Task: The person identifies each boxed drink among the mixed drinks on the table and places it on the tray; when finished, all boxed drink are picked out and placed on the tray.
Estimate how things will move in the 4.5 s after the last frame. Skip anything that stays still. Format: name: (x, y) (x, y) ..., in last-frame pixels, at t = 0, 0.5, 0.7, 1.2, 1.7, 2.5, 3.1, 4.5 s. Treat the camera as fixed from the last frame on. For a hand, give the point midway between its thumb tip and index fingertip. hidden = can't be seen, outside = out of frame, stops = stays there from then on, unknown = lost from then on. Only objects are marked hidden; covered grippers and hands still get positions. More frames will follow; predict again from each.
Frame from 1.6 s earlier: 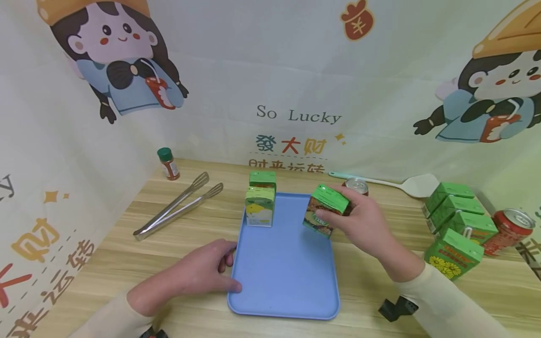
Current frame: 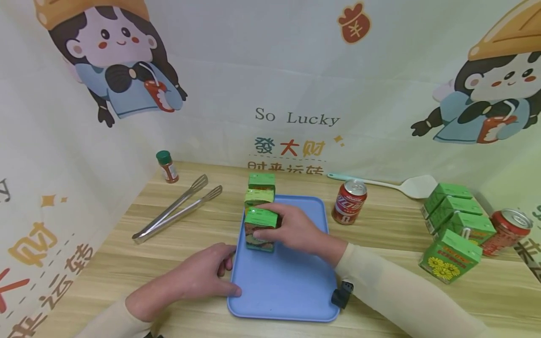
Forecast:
right hand: (247, 218) (244, 219) (243, 219) (243, 219) (248, 218) (268, 218) (303, 218) (379, 222)

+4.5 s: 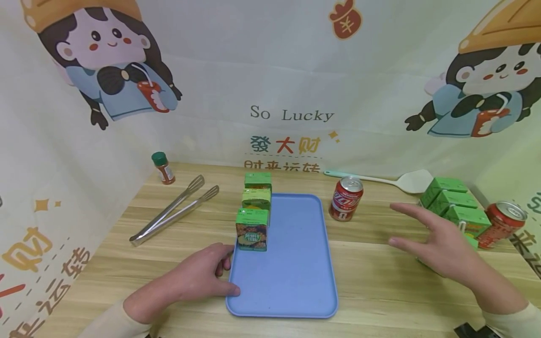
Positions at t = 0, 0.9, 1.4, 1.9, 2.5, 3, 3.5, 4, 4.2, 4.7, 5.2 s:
green carton with yellow flowers: (446, 250) (446, 250) (446, 250) (446, 250) (447, 249) (447, 249) (446, 248) (445, 245) (443, 244) (432, 242) (404, 242)
right hand: (375, 218) (394, 223) (406, 224) (412, 228) (419, 233) (420, 232) (420, 229) (420, 226) (419, 225) (409, 224) (382, 225)

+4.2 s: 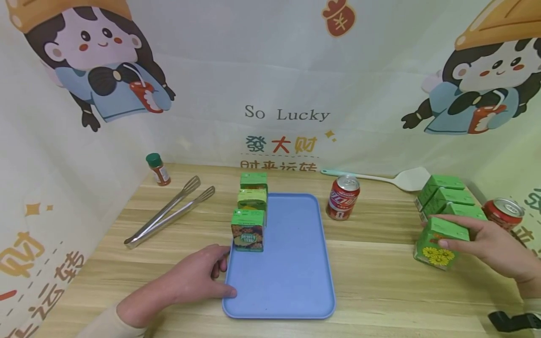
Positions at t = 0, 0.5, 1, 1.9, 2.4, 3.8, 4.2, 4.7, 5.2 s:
green carton with yellow flowers: (440, 243) (430, 241) (401, 242) (332, 226) (304, 213) (292, 193) stops
right hand: (417, 223) (406, 223) (379, 224) (314, 214) (289, 201) (277, 182) stops

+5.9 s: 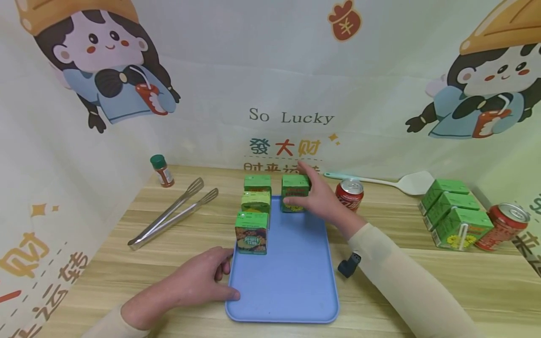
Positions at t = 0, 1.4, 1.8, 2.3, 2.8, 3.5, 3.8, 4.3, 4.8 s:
right hand: (283, 178) (320, 207) (339, 211) (376, 208) (413, 198) (428, 203) (430, 206) (434, 213) (432, 215)

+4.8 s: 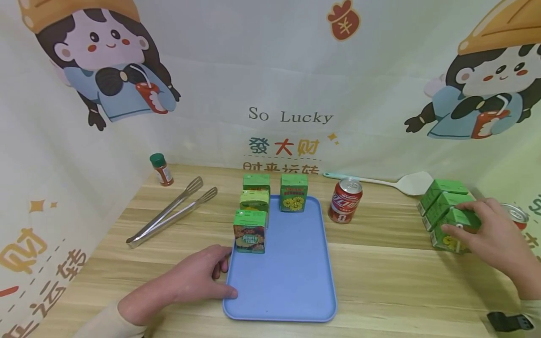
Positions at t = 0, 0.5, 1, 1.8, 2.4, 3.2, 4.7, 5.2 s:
green flower carton with straw: (456, 231) (458, 236) (460, 237) (459, 238) (443, 241) (397, 240) (312, 215) (301, 212)
right hand: (431, 215) (436, 215) (438, 214) (434, 218) (420, 220) (374, 222) (295, 203) (284, 200)

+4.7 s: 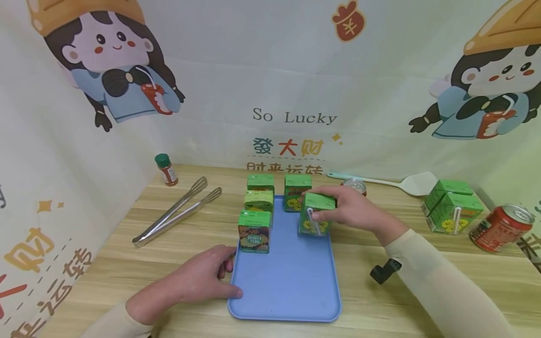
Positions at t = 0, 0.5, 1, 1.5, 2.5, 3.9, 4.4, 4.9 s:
green flower carton with straw: (316, 215) (305, 212) (299, 211) stops
right hand: (299, 203) (288, 201) (282, 201) (281, 200) (282, 199) (328, 192) (364, 191) (404, 186)

